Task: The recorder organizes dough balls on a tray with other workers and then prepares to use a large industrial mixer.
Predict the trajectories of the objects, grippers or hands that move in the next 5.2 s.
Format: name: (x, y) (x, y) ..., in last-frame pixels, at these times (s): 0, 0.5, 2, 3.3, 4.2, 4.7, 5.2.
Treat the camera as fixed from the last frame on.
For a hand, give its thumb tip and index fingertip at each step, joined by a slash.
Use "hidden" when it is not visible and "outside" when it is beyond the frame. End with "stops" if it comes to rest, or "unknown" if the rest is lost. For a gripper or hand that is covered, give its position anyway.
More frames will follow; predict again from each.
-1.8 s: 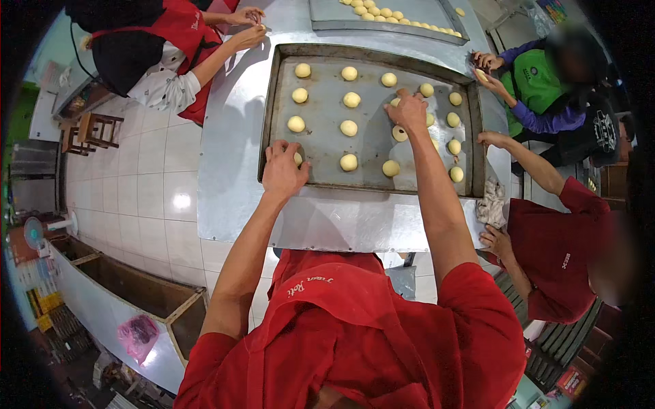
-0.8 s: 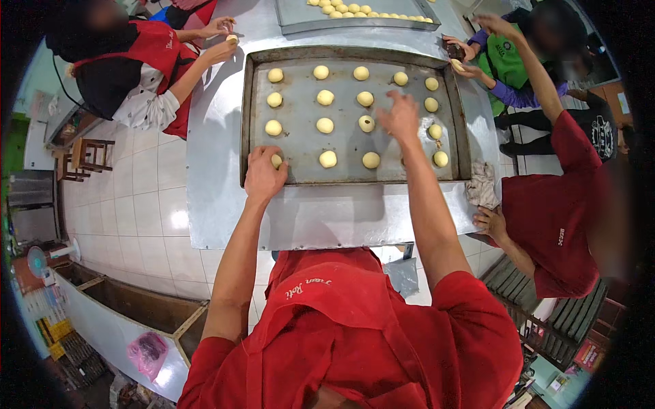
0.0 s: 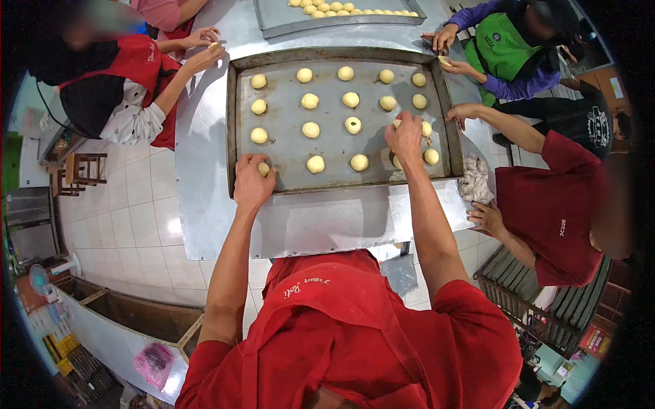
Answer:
left hand: (272, 171)/(267, 159) (271, 171)/(267, 159) (270, 177)/(266, 166) (277, 164)/(282, 152) (359, 160)/(370, 153) (396, 158)/(407, 148) (397, 161)/(407, 158)
right hand: (388, 128)/(399, 117) (422, 125)/(429, 117) (319, 76)/(319, 58) (316, 299)/(323, 288) (338, 330)/(347, 322) (333, 336)/(343, 332) (306, 329)/(315, 323)

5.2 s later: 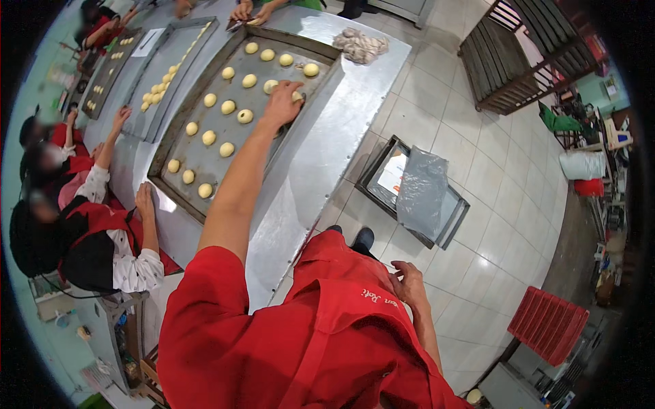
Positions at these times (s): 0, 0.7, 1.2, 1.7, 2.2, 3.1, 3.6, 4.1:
left hand: (297, 100)/(300, 92) (305, 131)/(299, 112) (384, 246)/(390, 231) (421, 283)/(418, 274) (480, 268)/(473, 263) (528, 221)/(521, 220) (542, 209)/(535, 209) (571, 167)/(568, 166)
right hand: (392, 275)/(394, 264) (388, 260)/(391, 248) (410, 272)/(413, 259) (460, 312)/(464, 304) (501, 297)/(504, 289) (515, 287)/(512, 289) (573, 225)/(572, 224) (554, 251)/(552, 253)

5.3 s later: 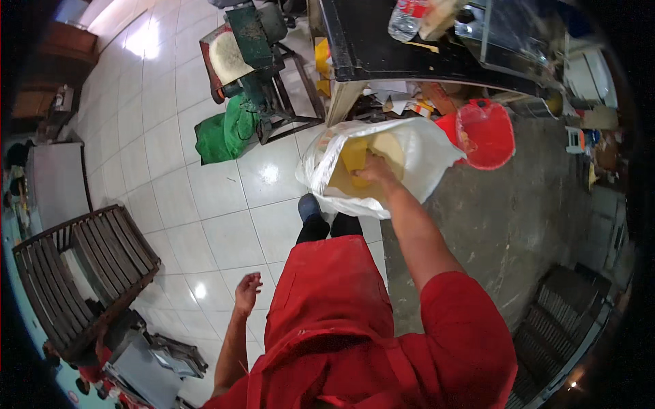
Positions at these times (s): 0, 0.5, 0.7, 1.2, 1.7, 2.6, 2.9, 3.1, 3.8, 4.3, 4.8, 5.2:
yellow plastic scoop: (356, 160) (366, 166) (369, 169) (361, 174) (396, 164) (189, 82) (195, 74) (193, 73) (188, 73) (188, 76) (187, 74) (180, 73)
left hand: (256, 278)/(259, 275) (289, 315)/(290, 313) (289, 300)/(290, 297) (264, 281)/(261, 276) (245, 20)/(247, 18) (289, 64)/(279, 68) (291, 67)/(282, 71) (288, 67)/(280, 70) (288, 66)/(280, 69) (286, 63)/(277, 67) (297, 61)/(291, 63) (293, 41)/(294, 42)
right hand: (353, 174)/(366, 149) (356, 154)/(359, 139) (338, 175)/(336, 161) (360, 185)/(361, 158) (379, 188)/(415, 149) (181, 73)/(210, 72) (193, 58)/(209, 70) (192, 58)/(206, 70) (190, 59)/(205, 62) (184, 64)/(205, 68) (181, 63)/(203, 64) (176, 62)/(198, 61)

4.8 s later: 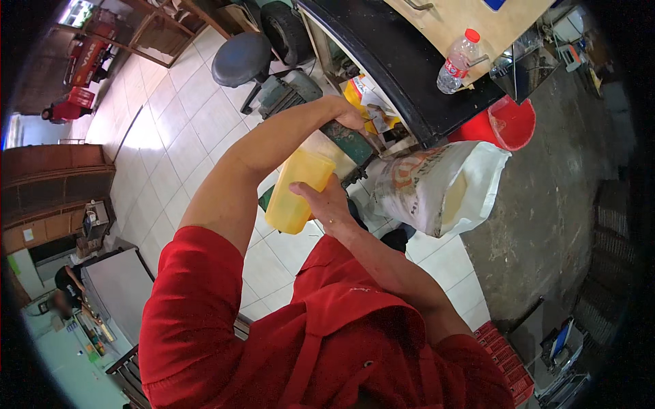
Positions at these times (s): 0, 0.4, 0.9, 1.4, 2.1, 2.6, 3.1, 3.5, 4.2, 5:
yellow plastic scoop: (299, 190) (294, 193) (300, 187) (305, 192) (483, 190) (475, 185) (454, 196) (453, 196) (450, 191) (459, 192)
left hand: (369, 136)/(357, 135) (361, 120)/(353, 116) (343, 107)/(340, 101) (310, 114)/(307, 100) (360, 254)/(351, 241) (134, 252)/(106, 249) (192, 252)/(163, 245) (100, 243)/(78, 249) (324, 266)/(319, 262) (336, 260)/(335, 255)
right hand: (293, 185)/(302, 174) (289, 187)/(298, 173) (300, 182)/(308, 169) (305, 200)/(322, 170) (475, 198)/(499, 175) (468, 186)/(491, 170) (447, 201)/(462, 189) (446, 200)/(461, 188) (449, 202)/(467, 178) (451, 199)/(469, 182)

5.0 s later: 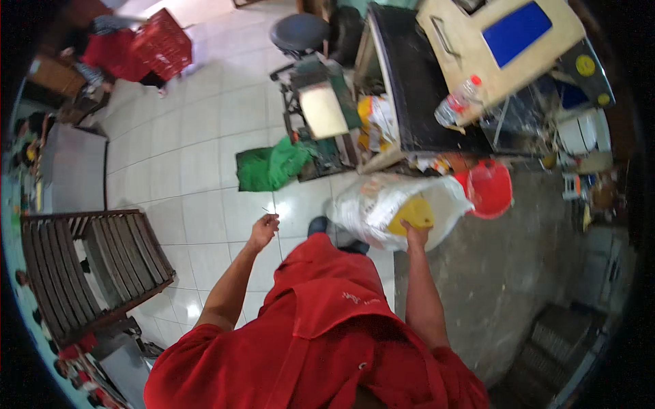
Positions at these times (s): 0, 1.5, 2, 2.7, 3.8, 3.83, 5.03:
yellow plastic scoop: (412, 215) (397, 209) (395, 222) (395, 220) (389, 210) stops
left hand: (276, 223)/(277, 220) (297, 198)/(289, 190) (309, 91)/(288, 85) (310, 89)/(291, 82) (342, 88)/(332, 65) (342, 92)/(327, 61) (467, 273)/(463, 260)
right hand: (403, 221)/(425, 216) (395, 224)/(403, 200) (391, 234)/(403, 209) (390, 229)/(403, 207) (405, 244)/(414, 233) (404, 245)/(414, 235) (462, 299)/(454, 298)

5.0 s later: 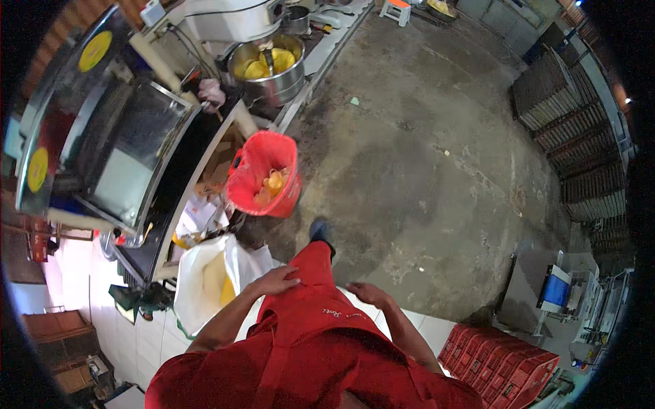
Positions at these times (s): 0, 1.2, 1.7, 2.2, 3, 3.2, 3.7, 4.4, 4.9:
long knife: hidden hidden hidden hidden (331, 52) (337, 39) (337, 41) (323, 24) (304, 31)
red and white checked cloth: (211, 95) (211, 95) (202, 108) (205, 104) (362, 34) (364, 25) (361, 29) (368, 17) (332, 16)
left hand: (298, 280)/(295, 266) (336, 92)/(332, 93) (206, 112)/(200, 126) (212, 108)/(206, 118) (358, 44)/(355, 46) (366, 32)/(356, 35) (367, 33)/(356, 39) (423, 139)/(419, 148) (407, 135)/(404, 142)
right hand: (345, 288)/(349, 285) (395, 56)/(396, 56) (378, 56)/(376, 57) (361, 44)/(357, 45) (358, 30)/(354, 33) (354, 25)/(348, 25) (365, 24)/(356, 28) (349, 18)/(346, 17) (320, 22)/(309, 25)

